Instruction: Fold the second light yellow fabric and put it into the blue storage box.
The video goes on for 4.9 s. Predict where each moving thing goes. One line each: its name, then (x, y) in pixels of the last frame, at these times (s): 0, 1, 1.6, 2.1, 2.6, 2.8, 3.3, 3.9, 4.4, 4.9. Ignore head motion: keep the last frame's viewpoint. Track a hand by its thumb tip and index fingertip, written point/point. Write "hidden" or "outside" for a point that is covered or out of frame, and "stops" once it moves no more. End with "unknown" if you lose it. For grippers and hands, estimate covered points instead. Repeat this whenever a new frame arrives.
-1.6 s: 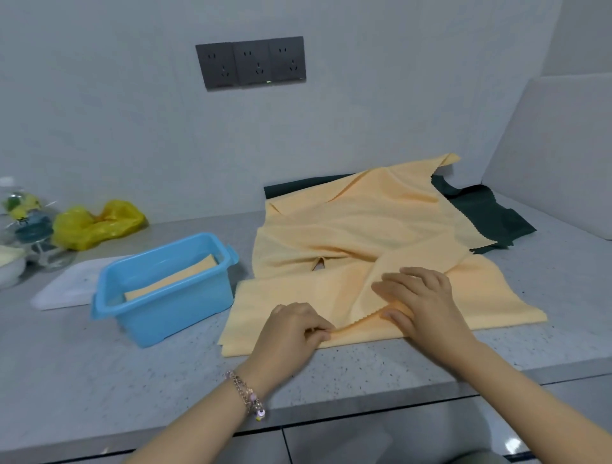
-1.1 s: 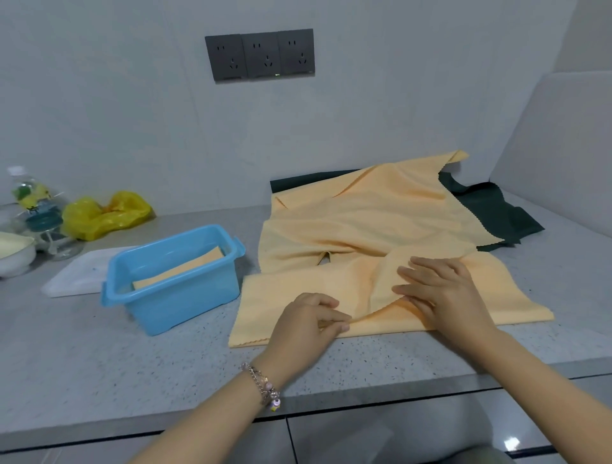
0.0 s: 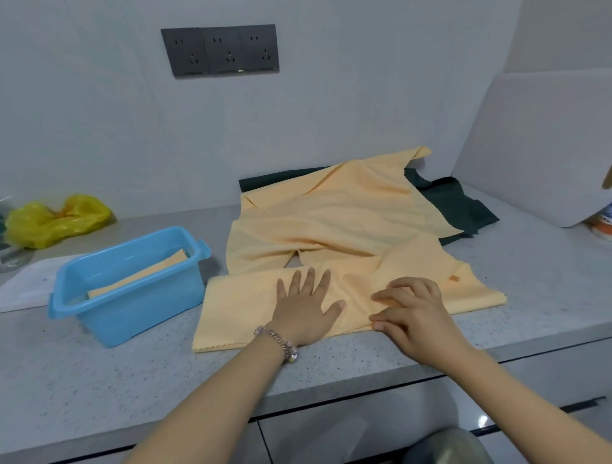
light yellow fabric: (349, 297) (345, 299) (344, 298) (341, 298) (341, 297) (341, 298) (343, 296) (343, 296) (372, 304) (376, 304)
left hand: (341, 302)/(326, 270) (341, 304)/(331, 272) (342, 300)/(330, 270) (341, 301)/(330, 271) (341, 301)/(331, 272) (341, 301)/(331, 272) (341, 300)/(331, 271) (343, 302)/(332, 272) (288, 308)/(273, 281) (254, 297)/(249, 283)
right hand: (371, 319)/(374, 320) (379, 285)/(374, 266) (397, 272)/(399, 251) (442, 268)/(460, 264) (470, 272)/(458, 252) (471, 272)/(457, 261) (409, 276)/(402, 265) (395, 273)/(394, 254) (327, 296)/(325, 275) (301, 302)/(296, 281)

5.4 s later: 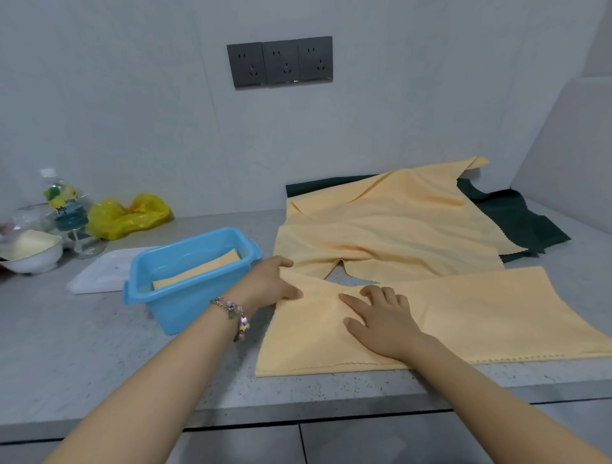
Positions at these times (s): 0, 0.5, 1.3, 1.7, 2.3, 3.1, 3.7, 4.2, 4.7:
light yellow fabric: (426, 320) (444, 315) (464, 317) (459, 316) (418, 316) (414, 310) (413, 300) (427, 342) (425, 343)
left hand: (303, 290)/(295, 261) (350, 249)/(332, 235) (420, 273)/(416, 266) (409, 312)/(404, 285) (384, 318)/(368, 333) (367, 284)/(363, 275) (359, 267)/(370, 274) (366, 275)/(385, 305) (396, 299)/(395, 303)
right hand: (343, 315)/(340, 290) (353, 356)/(351, 295) (460, 327)/(451, 286) (451, 330)/(442, 314) (442, 311)/(436, 309) (460, 293)/(459, 286) (460, 267)/(454, 279) (445, 299)/(446, 297) (441, 305)/(430, 293)

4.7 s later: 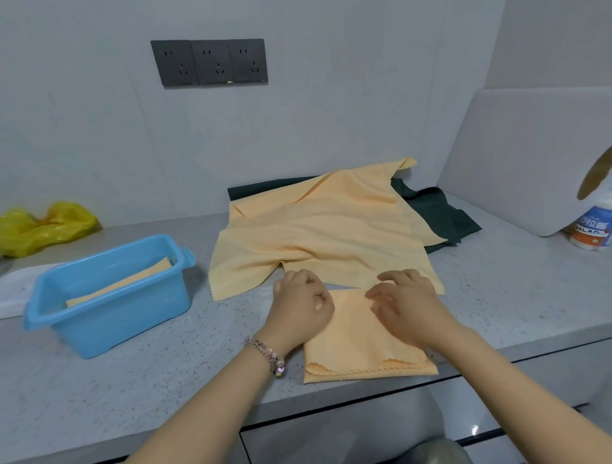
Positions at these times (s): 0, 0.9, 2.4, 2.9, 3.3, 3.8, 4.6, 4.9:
light yellow fabric: (359, 335) (327, 320) (323, 307) (320, 306) (320, 307) (261, 293) (89, 259) (113, 275)
left hand: (331, 296)/(331, 300) (324, 321)/(323, 300) (287, 288)/(285, 287) (276, 289)/(278, 282) (277, 287)/(274, 286) (208, 276)/(218, 275) (76, 272)/(56, 252) (102, 285)/(79, 272)
right hand: (371, 297)/(363, 287) (338, 320)/(335, 320) (356, 285)/(372, 300) (351, 279)/(365, 284) (354, 281)/(367, 282) (301, 263)/(309, 260) (133, 248)/(135, 226) (146, 267)/(148, 246)

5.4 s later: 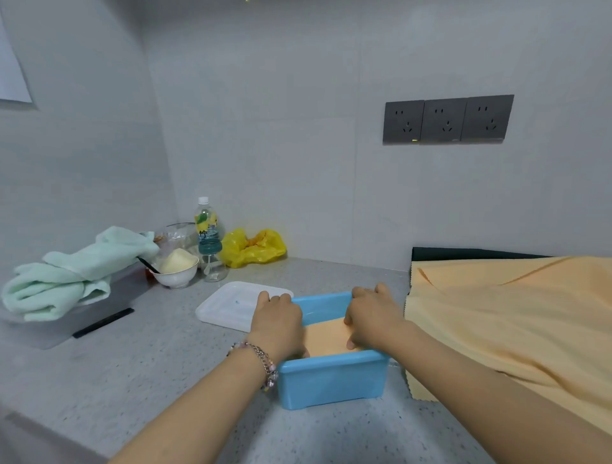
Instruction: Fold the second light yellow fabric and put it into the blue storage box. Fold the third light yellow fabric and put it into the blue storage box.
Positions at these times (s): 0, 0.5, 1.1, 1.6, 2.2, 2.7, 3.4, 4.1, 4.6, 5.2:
light yellow fabric: (531, 325) (531, 325) (531, 325) (531, 325) (552, 350) (544, 359) (565, 454) (525, 418) (516, 420) (520, 416)
left hand: (306, 340)/(292, 323) (307, 319)/(305, 325) (325, 307)/(329, 313) (436, 314)/(436, 325) (502, 395)/(506, 372) (508, 423)/(498, 428) outside (485, 392)/(479, 389) (502, 397)/(510, 393) (558, 452)/(544, 407)
right hand: (341, 337)/(345, 317) (339, 318)/(341, 322) (339, 302)/(335, 310) (443, 313)/(428, 320) (562, 420)/(550, 394) outside outside outside/(600, 435) (611, 439)/(600, 442) outside

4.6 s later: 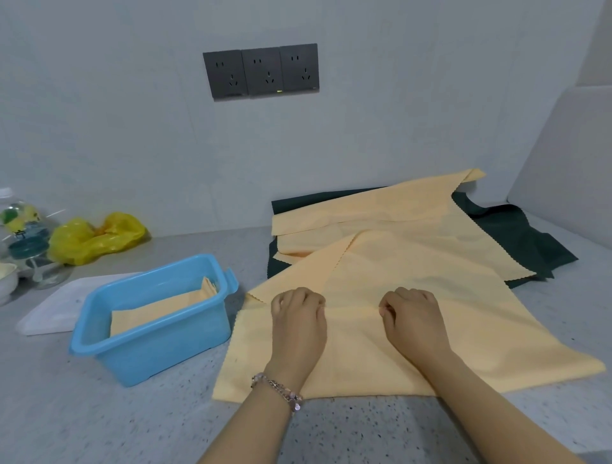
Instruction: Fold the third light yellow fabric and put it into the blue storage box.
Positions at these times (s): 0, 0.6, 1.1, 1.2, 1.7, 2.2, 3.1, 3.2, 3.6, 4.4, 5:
light yellow fabric: (368, 319) (373, 318) (381, 315) (382, 315) (379, 313) (375, 313) (389, 338) (390, 338) (390, 337) (392, 347) (387, 342)
left hand: (320, 306)/(327, 300) (357, 330)/(353, 302) (361, 329)/(358, 301) (360, 329)/(357, 300) (327, 292)/(310, 278) (306, 278)/(310, 283) (281, 359)/(288, 360) (295, 371)/(297, 365) (297, 367)/(297, 369) (290, 391)/(291, 389) (350, 321)/(356, 299)
right hand: (390, 308)/(385, 313) (395, 308)/(396, 311) (458, 309)/(449, 305) (416, 311)/(411, 303) (381, 324)/(379, 307) (380, 325)/(385, 291) (378, 372)/(369, 356) (378, 367)/(371, 358) (386, 351)/(381, 356) (385, 380)/(383, 387) (382, 385)/(382, 390)

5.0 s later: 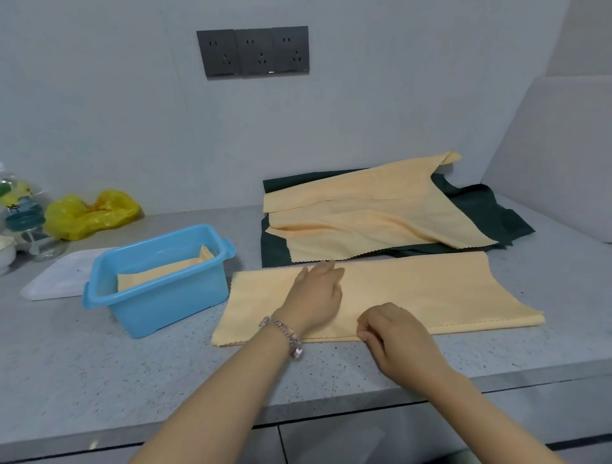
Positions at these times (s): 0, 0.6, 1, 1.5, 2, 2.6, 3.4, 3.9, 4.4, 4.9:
light yellow fabric: (368, 297) (365, 300) (365, 302) (362, 306) (394, 320) (406, 317) (409, 311) (437, 313) (445, 317) (441, 318)
left hand: (337, 281)/(342, 263) (354, 291)/(347, 266) (355, 290)/(347, 264) (353, 291)/(346, 265) (365, 301)/(360, 275) (294, 300)/(289, 277) (289, 267)/(275, 241) (385, 249)/(357, 210) (403, 278)/(403, 264) (396, 302)/(401, 283)
right hand: (363, 330)/(363, 334) (363, 330)/(366, 335) (369, 267)/(370, 252) (429, 276)/(434, 258) (384, 292)/(381, 269) (330, 302)/(323, 283) (332, 356)/(328, 283) (414, 292)/(405, 281) (435, 322)/(427, 300) (440, 331)/(420, 307)

